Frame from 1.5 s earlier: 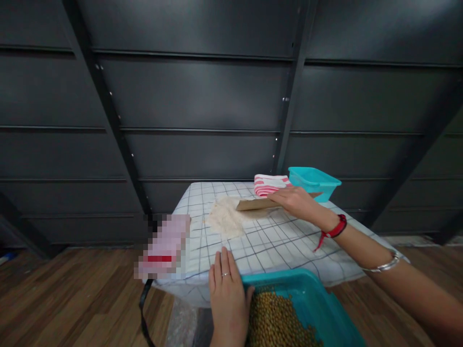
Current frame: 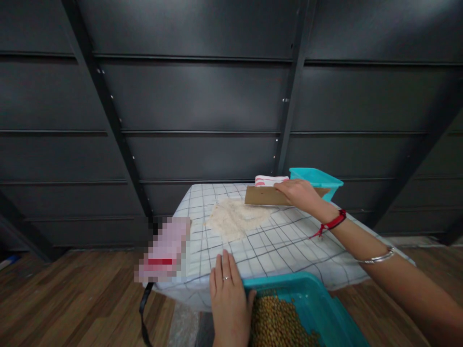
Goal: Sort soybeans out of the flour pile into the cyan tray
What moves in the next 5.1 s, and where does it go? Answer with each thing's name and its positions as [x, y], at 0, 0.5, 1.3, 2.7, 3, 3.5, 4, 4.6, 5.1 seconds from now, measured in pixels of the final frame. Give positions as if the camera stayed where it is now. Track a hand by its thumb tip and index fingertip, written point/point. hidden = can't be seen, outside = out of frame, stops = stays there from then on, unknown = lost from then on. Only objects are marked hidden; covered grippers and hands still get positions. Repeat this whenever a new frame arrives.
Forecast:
brown cardboard piece: [279, 197] [292, 202] [293, 210] [306, 231] [312, 242] [322, 245] [333, 248] [269, 210] [259, 197]
right hand: [282, 189]/[276, 189] [297, 196]/[285, 194] [307, 201]/[290, 203] [327, 227]/[310, 229] [342, 246]/[322, 247] unknown

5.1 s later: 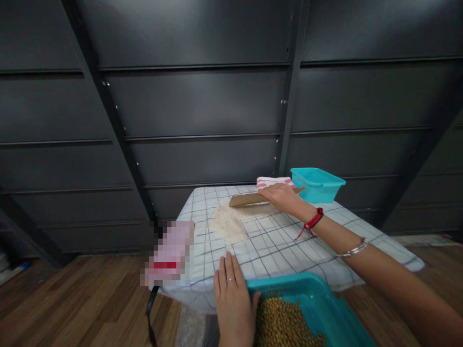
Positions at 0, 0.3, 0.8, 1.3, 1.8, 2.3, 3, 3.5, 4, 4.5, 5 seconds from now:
brown cardboard piece: [260, 199] [269, 200] [257, 199] [266, 201] [255, 195] [245, 193] [250, 192] [241, 195] [231, 194] [243, 195] [224, 207]
right hand: [268, 195]/[260, 195] [277, 194]/[266, 196] [263, 195]/[257, 197] [275, 197]/[265, 196] [258, 191]/[252, 192] [247, 192]/[243, 192] [253, 187]/[247, 188] [247, 192]/[241, 194] [239, 189]/[229, 190] [257, 186]/[246, 187] [236, 193]/[226, 198]

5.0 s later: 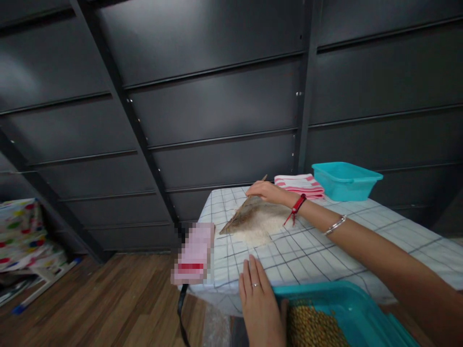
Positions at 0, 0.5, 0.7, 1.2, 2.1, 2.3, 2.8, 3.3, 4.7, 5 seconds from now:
brown cardboard piece: [244, 209] [254, 192] [251, 190] [267, 193] [259, 207] [269, 204] [257, 201] [262, 211] [303, 206] [306, 214]
right hand: [255, 194]/[246, 199] [270, 184]/[259, 187] [260, 186]/[250, 188] [278, 186]/[269, 188] [273, 196]/[262, 200] [281, 195]/[274, 197] [270, 192]/[259, 196] [274, 197]/[265, 204] [322, 203]/[306, 201] [331, 209]/[312, 209]

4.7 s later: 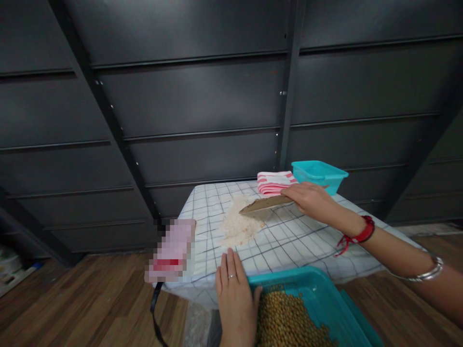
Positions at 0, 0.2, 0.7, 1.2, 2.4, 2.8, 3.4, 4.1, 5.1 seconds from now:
brown cardboard piece: [278, 200] [280, 208] [291, 205] [302, 211] [312, 218] [312, 223] [319, 232] [337, 270] [331, 247]
right hand: [294, 197]/[280, 196] [301, 203]/[285, 204] [313, 202]/[294, 201] [329, 206]/[307, 206] [340, 214]/[317, 215] [339, 217]/[317, 219] [349, 226]/[326, 232] [382, 266]/[364, 276] [361, 237]/[339, 247]

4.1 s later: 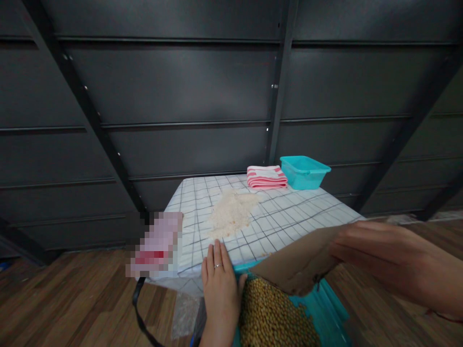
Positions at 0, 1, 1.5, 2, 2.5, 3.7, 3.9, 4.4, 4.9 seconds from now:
brown cardboard piece: [313, 254] [309, 234] [322, 240] [292, 213] [290, 212] [300, 220] [298, 222] [304, 228] [310, 237]
right hand: [350, 248]/[336, 259] [336, 224]/[316, 234] [355, 229]/[331, 238] [309, 205]/[294, 208] [302, 208]/[291, 211] [325, 214]/[303, 218] [318, 215]/[302, 220] [328, 223]/[309, 227] [344, 236]/[326, 241]

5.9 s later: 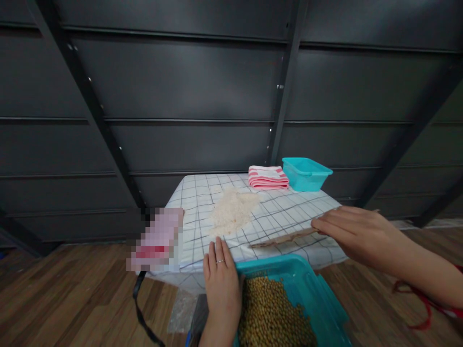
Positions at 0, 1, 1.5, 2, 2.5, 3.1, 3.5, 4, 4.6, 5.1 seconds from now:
brown cardboard piece: [308, 231] [293, 211] [276, 215] [285, 220] [293, 222] [289, 222] [293, 229] [302, 238] [306, 240] [311, 257]
right hand: [339, 224]/[313, 229] [310, 208]/[295, 209] [291, 212]/[281, 214] [305, 215]/[291, 217] [319, 218]/[301, 222] [310, 220]/[297, 222] [316, 227]/[300, 230] [338, 232]/[316, 238] [332, 239]/[318, 250] [351, 257]/[347, 272]

